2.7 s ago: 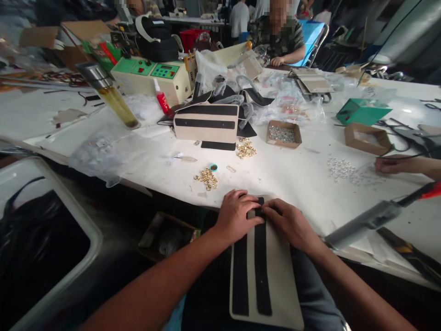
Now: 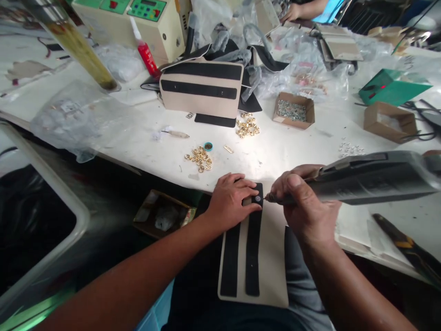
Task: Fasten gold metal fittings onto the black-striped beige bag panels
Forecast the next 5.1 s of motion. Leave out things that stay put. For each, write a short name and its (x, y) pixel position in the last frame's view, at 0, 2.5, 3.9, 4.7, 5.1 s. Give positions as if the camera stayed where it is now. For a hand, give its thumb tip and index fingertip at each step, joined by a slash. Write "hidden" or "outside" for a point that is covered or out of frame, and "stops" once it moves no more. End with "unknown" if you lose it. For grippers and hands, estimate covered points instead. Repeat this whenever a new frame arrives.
black-striped beige bag panel: (255, 246) (253, 245) (255, 246) (254, 251) (272, 291)
gray electric screwdriver: (358, 181) hidden (368, 222) (378, 235) (378, 235)
left hand: (260, 207)/(259, 195) (261, 206)/(260, 195) (259, 208)/(260, 197) (260, 211)/(259, 199) (205, 235)/(244, 225)

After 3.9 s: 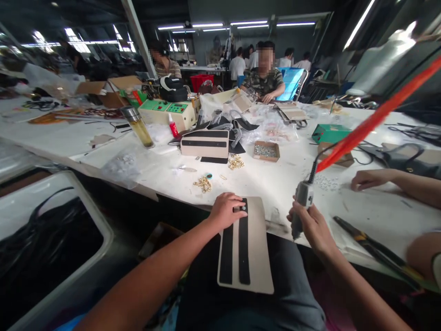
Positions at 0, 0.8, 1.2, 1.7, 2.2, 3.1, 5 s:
black-striped beige bag panel: (245, 245) (244, 247) (242, 241) (209, 244) (201, 241) (204, 235) (235, 249)
gray electric screwdriver: (302, 207) (327, 221) stops
gold metal fitting: hidden hidden hidden hidden hidden (223, 212) (235, 232)
left hand: (246, 214)/(246, 206) (247, 216)/(245, 207) (206, 208)/(228, 211) (192, 239)/(199, 233) (190, 231)/(198, 228) (199, 234)/(200, 229) (247, 290)/(240, 245)
right hand: (294, 201)/(293, 206) (276, 256)/(257, 243) (253, 254)/(245, 248) (207, 193)/(210, 191) (210, 194)/(211, 193) (222, 212)/(223, 215) (238, 272)/(236, 235)

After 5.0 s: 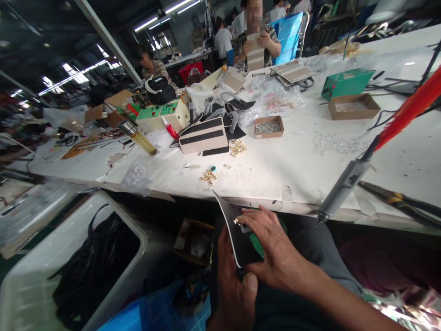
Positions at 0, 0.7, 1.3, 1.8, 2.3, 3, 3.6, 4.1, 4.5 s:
black-striped beige bag panel: (238, 237) (251, 239) (256, 218) (252, 215) (259, 240) (257, 231) (263, 225) (266, 228) (268, 231)
gold metal fitting: (237, 221) (243, 214) (249, 207) (250, 214) (252, 222) hidden hidden hidden hidden
silver flat-head screw: hidden hidden hidden (252, 242) hidden hidden (265, 248) stops
left hand: (250, 276)/(243, 232) (242, 217)/(221, 188) (248, 217)/(244, 200) (243, 200)/(239, 186) (254, 237)/(250, 217) (247, 218)/(249, 202) (253, 196)/(253, 190) (253, 197)/(251, 186) (254, 198)/(254, 185)
right hand: (247, 257)/(237, 224) (257, 223)/(248, 215) (257, 216)/(247, 207) (252, 198)/(254, 202) (267, 236)/(252, 222) (259, 215)/(258, 214) (259, 192)/(262, 196) stops

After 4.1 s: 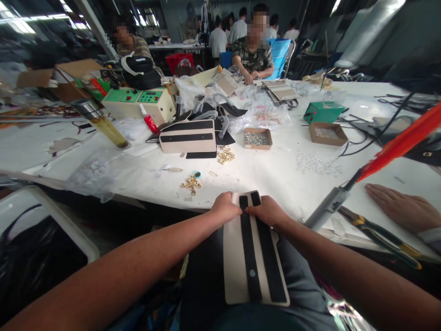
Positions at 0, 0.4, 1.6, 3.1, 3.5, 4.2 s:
black-striped beige bag panel: (253, 248) (255, 252) (248, 235) (250, 248) (248, 248) (246, 248)
left hand: (241, 212)/(239, 200) (242, 214)/(244, 200) (241, 209)/(243, 204) stops
right hand: (248, 210)/(250, 211) (247, 210)/(250, 210) (367, 201)/(362, 209) (313, 171)/(314, 174) (351, 221)/(352, 224) (244, 208)/(244, 212)

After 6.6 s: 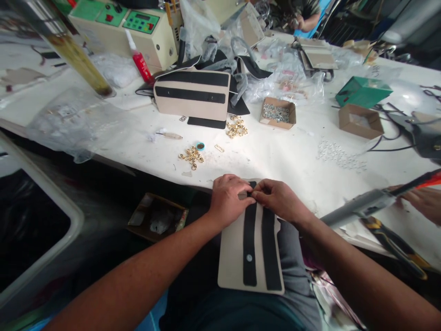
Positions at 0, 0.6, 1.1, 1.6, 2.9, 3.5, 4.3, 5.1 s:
gray electric screwdriver: (357, 208) (357, 208) (352, 213) hidden (298, 166) (295, 168) (302, 165) (307, 172)
right hand: (254, 195)/(257, 198) (262, 195)/(262, 192) (339, 211)/(343, 212) unknown

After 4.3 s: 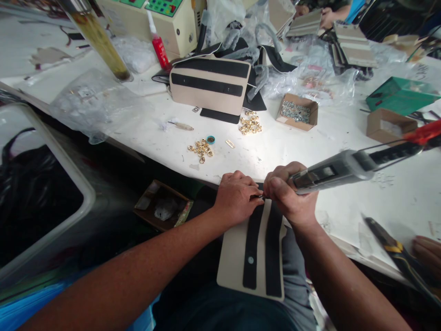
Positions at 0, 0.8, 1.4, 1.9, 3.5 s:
black-striped beige bag panel: (252, 243) (255, 243) (256, 244) (260, 244) (263, 240)
gray electric screwdriver: (327, 172) (334, 181) (342, 200) (336, 187) (328, 167)
right hand: (269, 179)/(284, 187) (277, 182)/(287, 191) (278, 188)/(291, 198) (276, 185)/(288, 193) (276, 173)/(286, 181)

